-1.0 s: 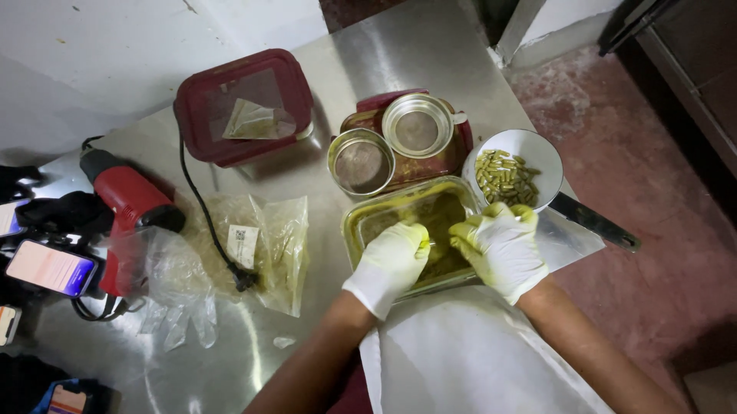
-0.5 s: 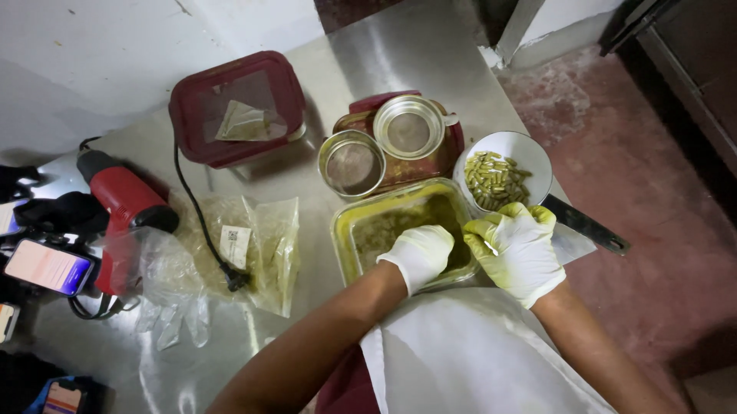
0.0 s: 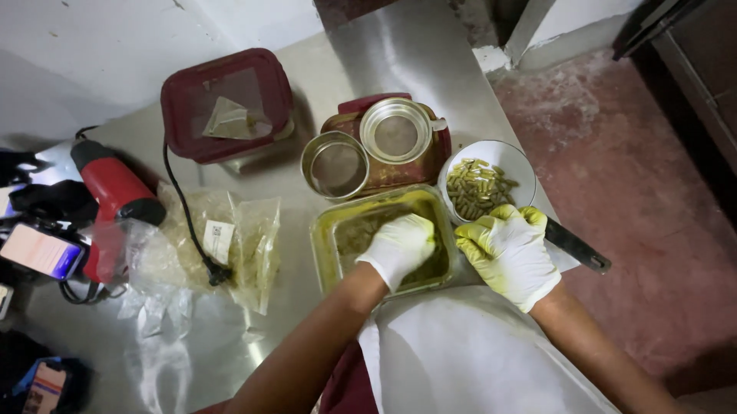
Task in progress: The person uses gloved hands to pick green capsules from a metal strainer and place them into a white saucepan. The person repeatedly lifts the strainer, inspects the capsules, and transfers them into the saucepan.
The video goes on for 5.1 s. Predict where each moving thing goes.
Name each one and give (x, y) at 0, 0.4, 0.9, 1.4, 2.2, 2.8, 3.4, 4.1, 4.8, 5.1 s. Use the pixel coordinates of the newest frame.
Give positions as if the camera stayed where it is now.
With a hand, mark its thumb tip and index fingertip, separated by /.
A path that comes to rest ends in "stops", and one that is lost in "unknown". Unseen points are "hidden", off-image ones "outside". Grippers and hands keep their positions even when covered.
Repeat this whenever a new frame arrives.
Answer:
left hand: (428, 238)/(422, 239) (411, 222)/(415, 226) (419, 230)/(421, 234) (406, 234)/(408, 238) (373, 257)/(377, 240) (378, 254)/(373, 244) (371, 257)/(364, 247) (378, 242)/(377, 239) (362, 263)/(357, 257) (361, 271)/(357, 266)
right hand: (461, 239)/(463, 239) (461, 239)/(462, 236) (460, 235)/(461, 233) (452, 243)/(454, 239) (388, 258)/(389, 254) (385, 258)/(388, 253) (377, 258)/(380, 245) (375, 259)/(382, 244) (386, 183)/(386, 182) (390, 145)/(394, 132)

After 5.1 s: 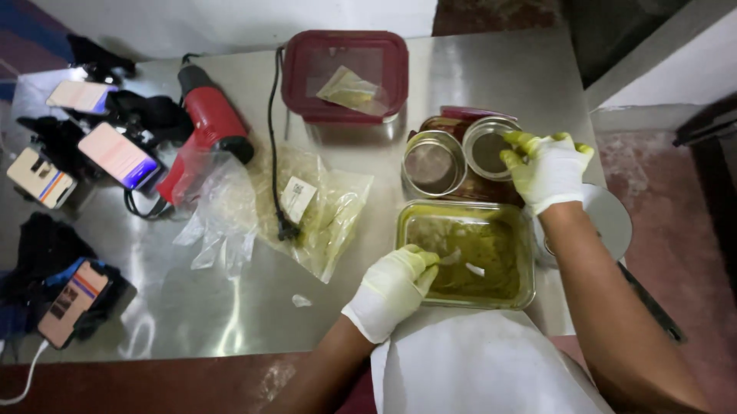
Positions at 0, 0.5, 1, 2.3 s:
round metal strainer with handle tab: (493, 147) (504, 141) (498, 160) (496, 162)
right hand: (500, 159)/(506, 147) (489, 179)/(492, 174) (509, 152)/(505, 147) (507, 177)/(507, 170)

